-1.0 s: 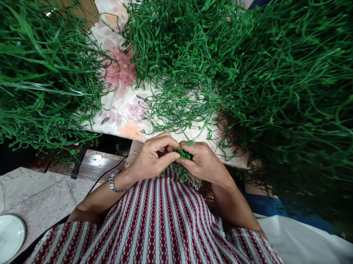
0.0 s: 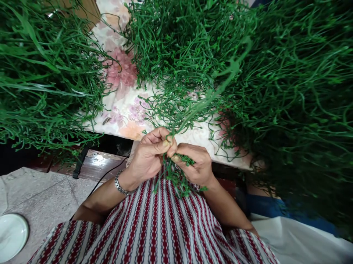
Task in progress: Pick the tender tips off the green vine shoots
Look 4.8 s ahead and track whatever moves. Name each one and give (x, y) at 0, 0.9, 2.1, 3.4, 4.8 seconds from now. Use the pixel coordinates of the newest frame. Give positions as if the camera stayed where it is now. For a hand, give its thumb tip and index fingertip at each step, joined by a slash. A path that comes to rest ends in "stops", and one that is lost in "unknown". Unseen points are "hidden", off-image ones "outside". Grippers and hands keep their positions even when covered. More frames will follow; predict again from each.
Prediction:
long green vine shoot: (179, 128) (176, 125) (187, 136) (199, 136) (201, 123)
handful of green shoot tips: (187, 160) (189, 164) (181, 159) (189, 150) (241, 167)
left hand: (173, 143)/(168, 145) (172, 144)/(165, 148) (173, 144)/(168, 146) (182, 139)/(178, 142) (187, 135)/(177, 133)
right hand: (173, 158)/(171, 160) (172, 163)/(170, 164) (167, 161)/(171, 157) (169, 154)/(177, 154) (225, 165)/(216, 168)

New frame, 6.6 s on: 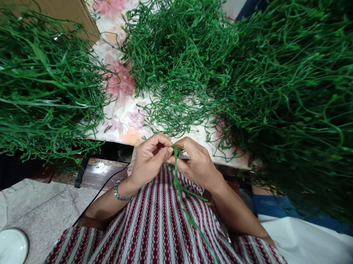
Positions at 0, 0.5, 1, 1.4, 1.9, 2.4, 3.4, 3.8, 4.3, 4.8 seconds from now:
long green vine shoot: (176, 176) (172, 174) (165, 176) (186, 172) (184, 170) (179, 179) (168, 165) (161, 165) (152, 160) (152, 155)
left hand: (172, 147)/(170, 149) (175, 149)/(170, 145) (168, 148)/(165, 152) (167, 151)/(170, 156) (164, 149)/(166, 152) (175, 168)/(170, 170) (177, 136)/(173, 142) (174, 132)/(173, 136) (172, 133)/(170, 136) (180, 144)/(172, 153)
right hand: (171, 155)/(174, 152) (172, 149)/(174, 144) (174, 151)/(172, 150) (176, 152)/(173, 153) (175, 151)/(172, 156) (175, 171)/(185, 176) (166, 148)/(164, 148) (174, 144)/(174, 150) (172, 144)/(177, 151) (178, 166)/(183, 171)

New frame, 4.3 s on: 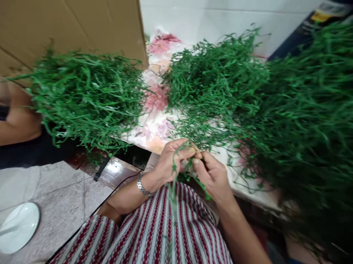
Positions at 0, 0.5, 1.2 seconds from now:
left hand: (199, 148)/(196, 151) (205, 160)/(195, 167) (200, 158)/(199, 160)
right hand: (195, 159)/(198, 167) (199, 180)/(202, 187) (201, 166)/(189, 169)

